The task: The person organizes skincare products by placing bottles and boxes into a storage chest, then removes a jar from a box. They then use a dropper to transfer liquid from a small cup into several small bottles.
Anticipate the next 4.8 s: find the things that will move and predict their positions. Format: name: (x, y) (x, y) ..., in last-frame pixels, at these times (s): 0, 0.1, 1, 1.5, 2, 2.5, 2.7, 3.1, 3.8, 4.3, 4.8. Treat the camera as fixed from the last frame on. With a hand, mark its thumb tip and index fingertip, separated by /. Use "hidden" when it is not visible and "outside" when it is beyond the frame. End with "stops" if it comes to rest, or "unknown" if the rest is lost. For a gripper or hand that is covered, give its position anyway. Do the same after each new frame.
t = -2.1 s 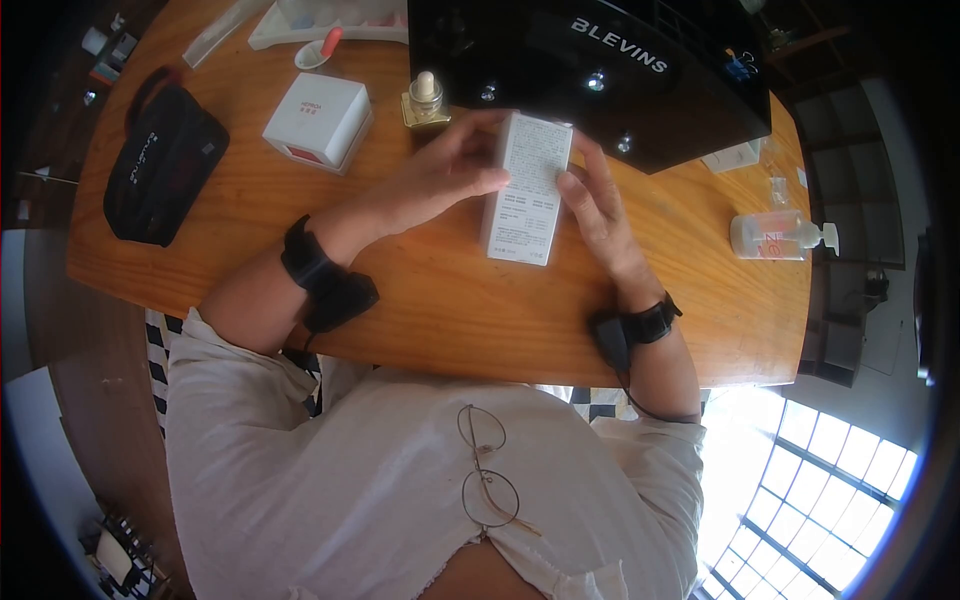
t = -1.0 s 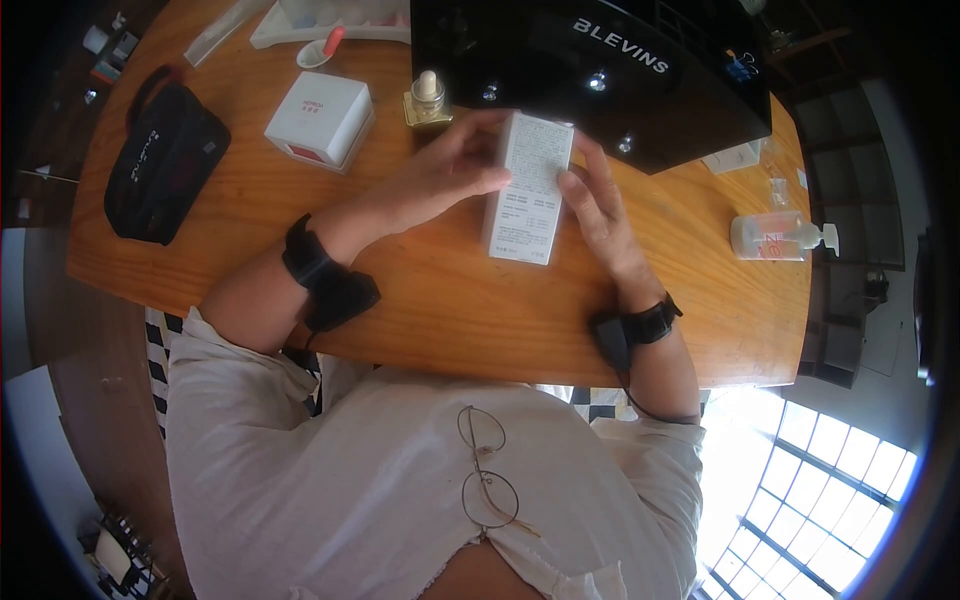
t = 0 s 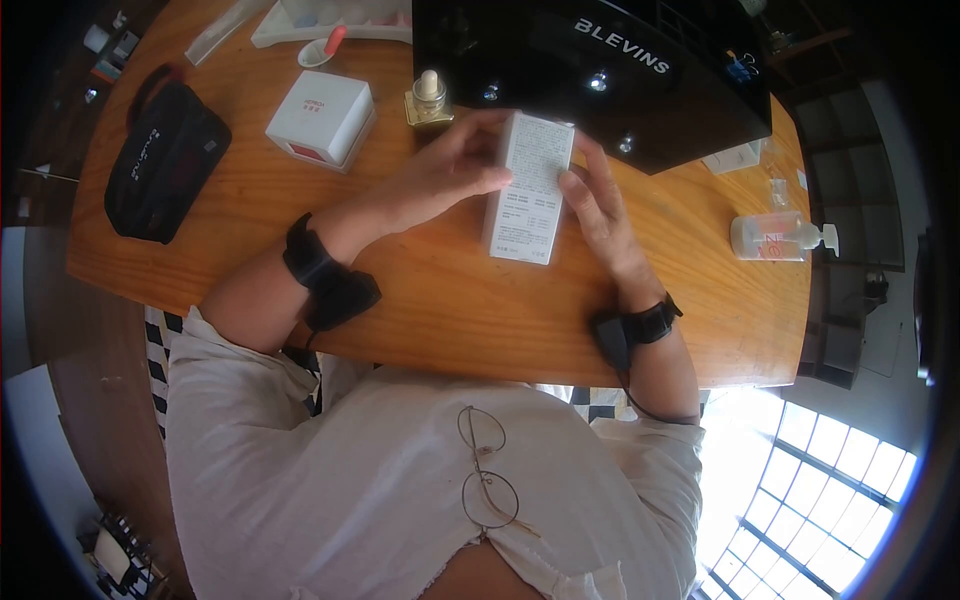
tall white carton with maroon front: (530, 186) (529, 186) (530, 186) (529, 186) (538, 204) (689, 186) (825, 59) outside outside outside outside
left hand: (511, 174)/(512, 121) (510, 174)/(511, 122) (511, 174)/(511, 122) (507, 174)/(512, 121) (513, 178)/(529, 118) (496, 142)/(535, 147) (501, 153)/(534, 157) (509, 170)/(537, 170) (515, 186)/(537, 181) stops
right hand: (566, 172)/(561, 127) (565, 172)/(561, 126) (565, 172)/(562, 125) (564, 172)/(562, 127) (556, 203)/(570, 120) (705, 262)/(759, 123) unknown

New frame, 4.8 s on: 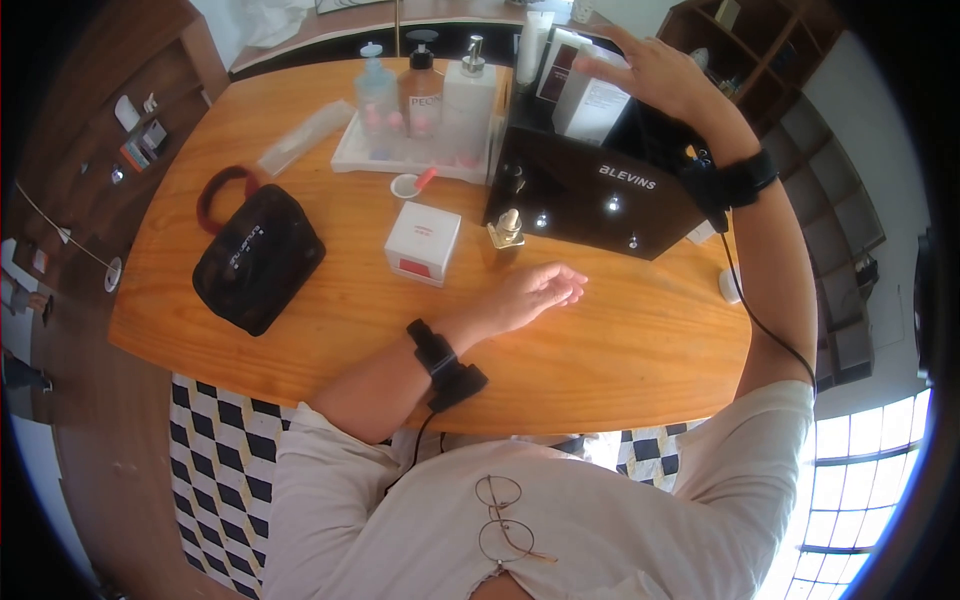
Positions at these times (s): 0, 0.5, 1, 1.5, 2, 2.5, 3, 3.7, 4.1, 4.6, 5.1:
tall white carton with maroon front: (593, 96) (614, 105) (610, 88) (602, 74) (609, 84) (609, 84) (609, 84) hidden hidden hidden hidden
white square box lid with red logo: (423, 240) (423, 240) (423, 240) (423, 240) (423, 240) (428, 239) (455, 298) (582, 284) stops
red square box base: (415, 267) (415, 267) (415, 267) (415, 267) (415, 267) (424, 268) (489, 288) (572, 313) stops
left hand: (571, 288)/(581, 284) (572, 288)/(582, 284) (573, 290)/(583, 285) (572, 296)/(582, 290) (584, 283)/(596, 282) (449, 261)/(417, 194) (465, 340)/(460, 260) (577, 314)/(588, 248) (572, 310)/(581, 233) stops
right hand: (591, 74)/(598, 28) (615, 84)/(631, 49) (624, 83)/(618, 40) (609, 77)/(611, 29) (645, 254)/(644, 222) (611, 277)/(602, 267) (606, 286)/(598, 275) (590, 328)/(601, 245) (592, 319)/(598, 249) (592, 321)/(604, 240) (593, 320)/(604, 241)

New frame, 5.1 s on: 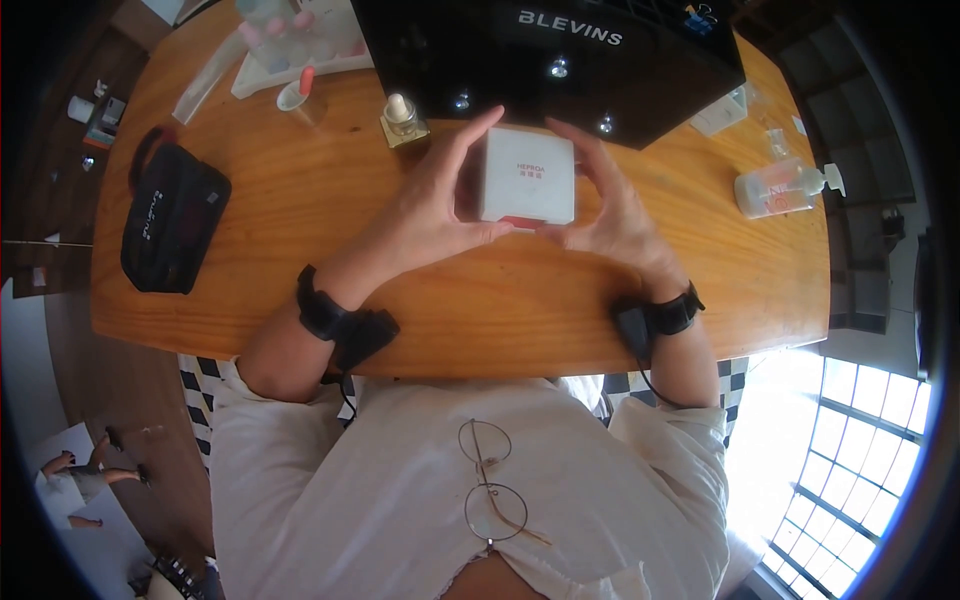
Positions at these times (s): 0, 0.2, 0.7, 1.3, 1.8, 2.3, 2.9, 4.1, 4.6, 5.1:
white square box lid with red logo: (528, 177) (527, 175) (532, 173) (638, 122) (637, 124) (619, 120) (612, 140) (597, 171) stops
red square box base: (522, 222) (523, 222) (524, 222) (518, 192) (519, 193) (519, 192) (517, 192) (520, 195) (514, 199) (507, 202)
left hand: (508, 227)/(500, 109) (510, 226)/(498, 108) (509, 227)/(496, 106) (502, 232)/(502, 145) (504, 234)/(501, 148) (502, 236)/(517, 148) (502, 236)/(519, 159) stops
right hand: (541, 233)/(552, 121) (541, 232)/(551, 124) (542, 229)/(556, 128) (668, 177)/(635, 101) (674, 171)/(634, 103) (634, 171)/(628, 100) (615, 188)/(642, 116) (613, 213)/(619, 135) (608, 213)/(616, 133) (604, 214)/(615, 134)

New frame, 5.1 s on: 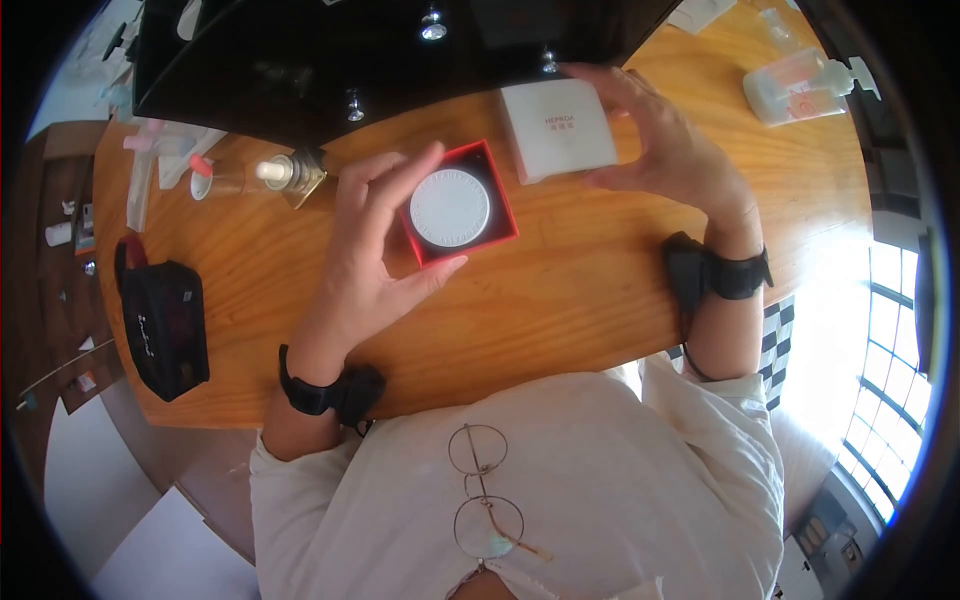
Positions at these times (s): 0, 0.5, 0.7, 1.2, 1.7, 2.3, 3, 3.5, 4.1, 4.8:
white square box lid with red logo: (557, 129) (557, 131) (557, 132) (557, 132) (557, 136) (559, 132) (539, 154) stops
red square box base: (456, 206) (458, 206) (459, 207) (458, 210) (458, 211) (457, 210) (456, 210) (450, 221) (448, 226) (448, 217)
left hand: (456, 260)/(436, 168) (457, 255)/(431, 162) (453, 258)/(431, 166) (453, 259)/(434, 162) (460, 263)/(437, 160) (457, 262)/(418, 174) (459, 259)/(402, 166) (460, 259)/(372, 155) stops

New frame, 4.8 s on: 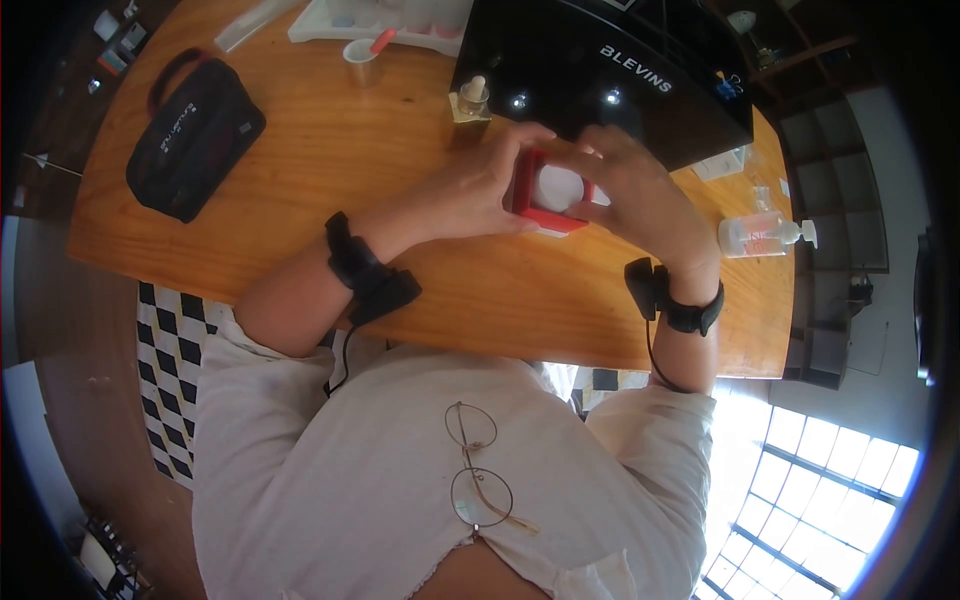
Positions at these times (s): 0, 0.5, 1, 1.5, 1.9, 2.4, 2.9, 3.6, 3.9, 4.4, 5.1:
left hand: (527, 225)/(542, 129) (527, 225)/(544, 130) (529, 226)/(544, 130) (535, 226)/(545, 135) (529, 224)/(541, 146) (528, 228)/(542, 147) (526, 227)/(541, 145) (530, 227)/(546, 151) (532, 228)/(544, 157) (562, 207)/(548, 161) (561, 203)/(558, 168)
right hand: (583, 203)/(556, 158) (587, 192)/(557, 155) (583, 204)/(558, 171) (576, 225)/(574, 163) (565, 231)/(576, 170) (568, 230)/(579, 170) (570, 227)/(580, 168) (556, 228)/(568, 165) (557, 228)/(571, 168) (573, 228)/(595, 158) (564, 233)/(596, 160)

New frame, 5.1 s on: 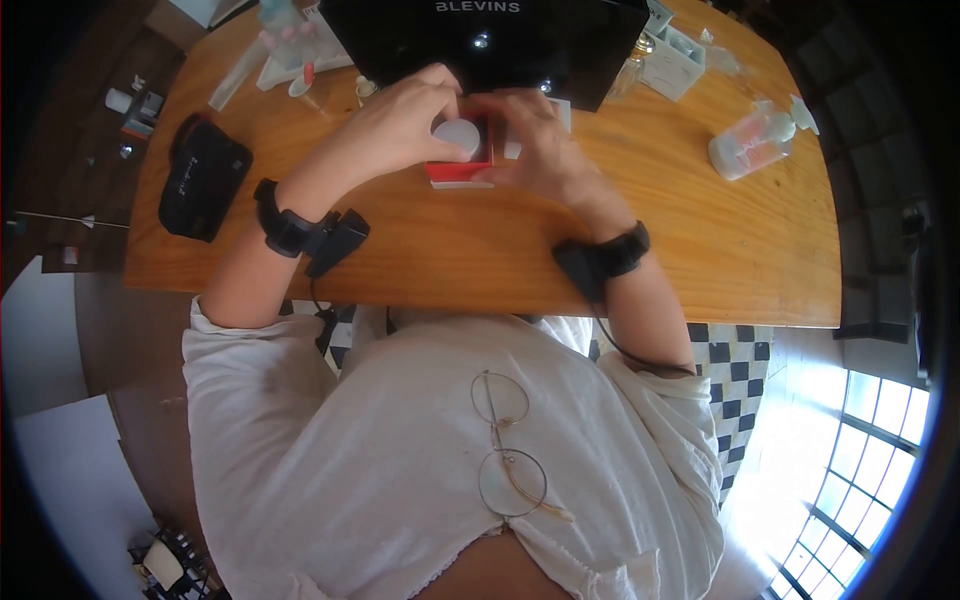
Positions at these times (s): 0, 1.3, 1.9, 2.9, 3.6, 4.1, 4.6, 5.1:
left hand: (455, 151)/(443, 122) (460, 140)/(431, 116) (453, 151)/(437, 116) (451, 147)/(438, 113) (441, 164)/(452, 116) (442, 171)/(453, 118) (445, 175)/(456, 117) (452, 172)/(447, 118)

